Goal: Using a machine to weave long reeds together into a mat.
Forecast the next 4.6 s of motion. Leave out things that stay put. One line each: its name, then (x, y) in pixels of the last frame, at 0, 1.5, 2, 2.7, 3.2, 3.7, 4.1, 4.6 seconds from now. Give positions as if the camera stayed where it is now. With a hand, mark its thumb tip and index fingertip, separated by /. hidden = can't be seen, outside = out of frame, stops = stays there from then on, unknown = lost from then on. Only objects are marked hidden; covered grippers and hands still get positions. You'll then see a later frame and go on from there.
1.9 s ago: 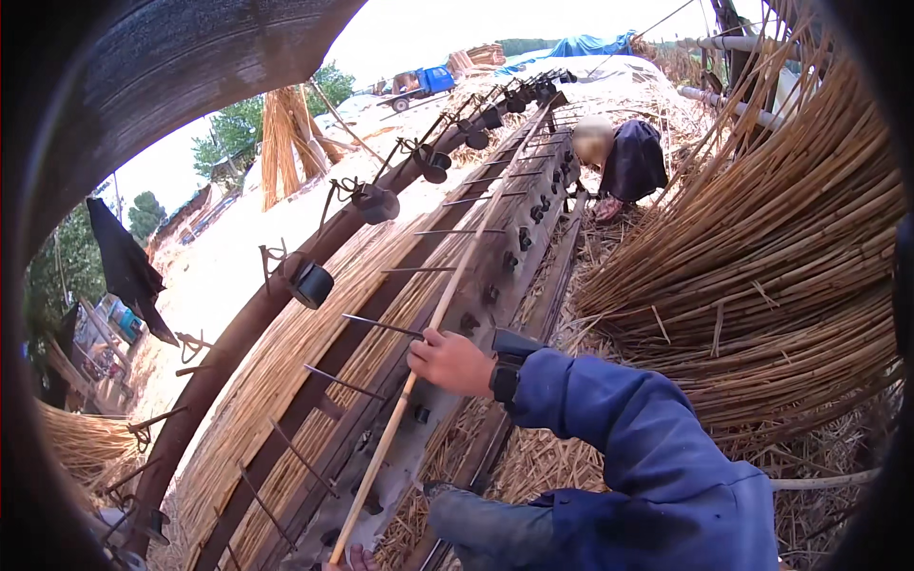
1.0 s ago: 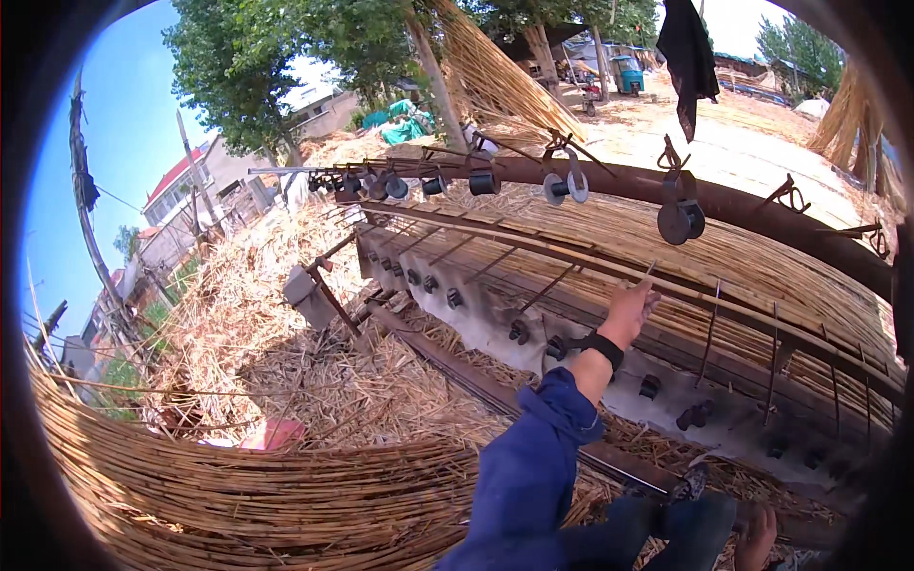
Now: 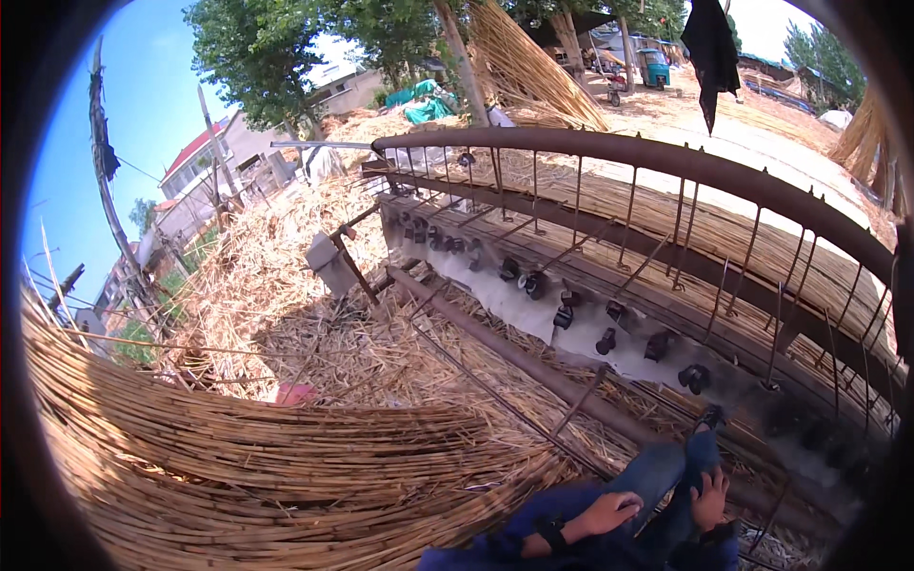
long tan reed: hidden hidden (301, 432) (755, 272) (829, 484) (804, 525) (805, 506) (644, 312)
left hand: (638, 506)/(640, 505) (344, 466)/(331, 472) (291, 422)/(300, 426) (754, 401)/(758, 385) (728, 478)/(739, 468) (654, 435)/(667, 425) (617, 409)/(625, 400) (541, 259)/(542, 238)
right hand: (694, 493)/(705, 473) (726, 472)/(726, 464) (715, 465)/(717, 452) unknown

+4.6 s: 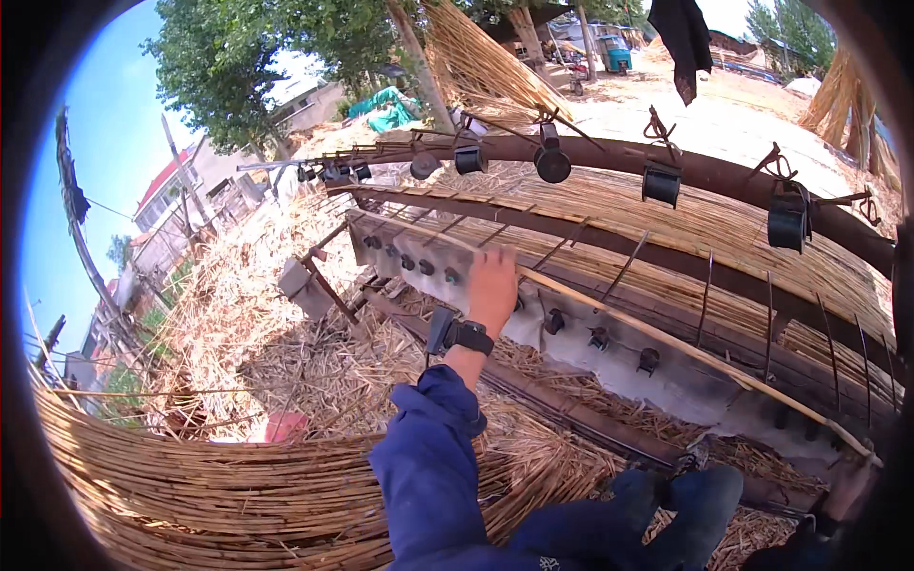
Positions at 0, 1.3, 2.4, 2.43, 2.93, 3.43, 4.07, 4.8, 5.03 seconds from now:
long tan reed: (628, 321) (863, 344) hidden hidden hidden hidden hidden hidden hidden
left hand: (513, 275)/(512, 253) (715, 287)/(722, 265) (693, 520)/(701, 513) (690, 518)/(698, 512) (685, 515)/(689, 511) (681, 517)/(684, 513) (692, 519)/(689, 516) (717, 509)/(724, 495) (766, 489)/(786, 448)

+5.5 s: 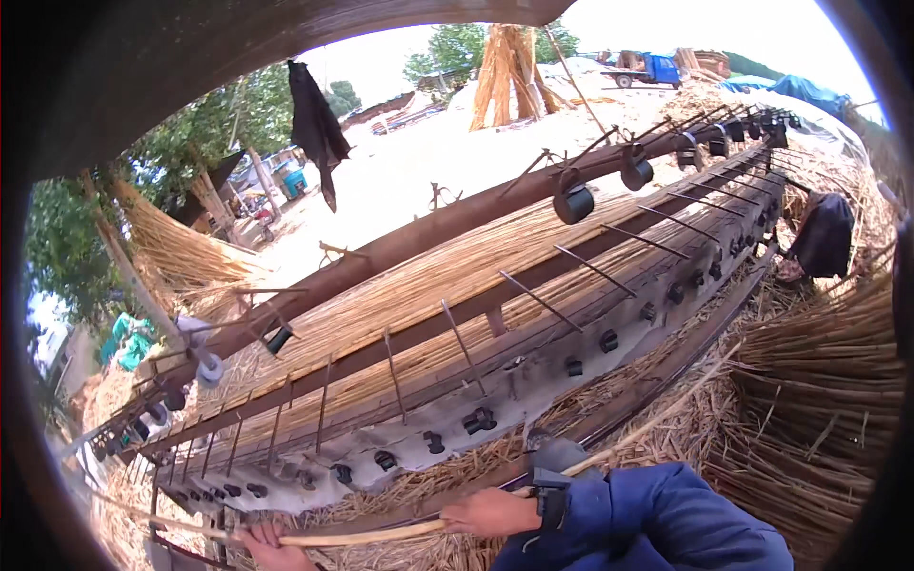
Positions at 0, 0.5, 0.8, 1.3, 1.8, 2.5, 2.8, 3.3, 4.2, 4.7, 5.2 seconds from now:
long tan reed: (446, 524) (705, 345) (635, 309) (448, 428) (357, 370) hidden hidden hidden hidden hidden hidden
left hand: (242, 529)/(250, 526) (270, 529)/(260, 525) (377, 489)/(364, 472) (334, 477)/(342, 472) (338, 370)/(349, 370) (533, 500)/(539, 497) (535, 502)/(539, 499) (492, 526)/(495, 522) unknown
right hand: (458, 527)/(454, 513) (722, 333)/(721, 323) (659, 306)/(659, 295) (621, 329)/(614, 312) (571, 433)/(560, 416) (550, 469)/(544, 454) (550, 462)/(544, 449) (547, 458)/(541, 447) (526, 451)/(520, 433) (507, 447)/(494, 437) outside/(235, 503)

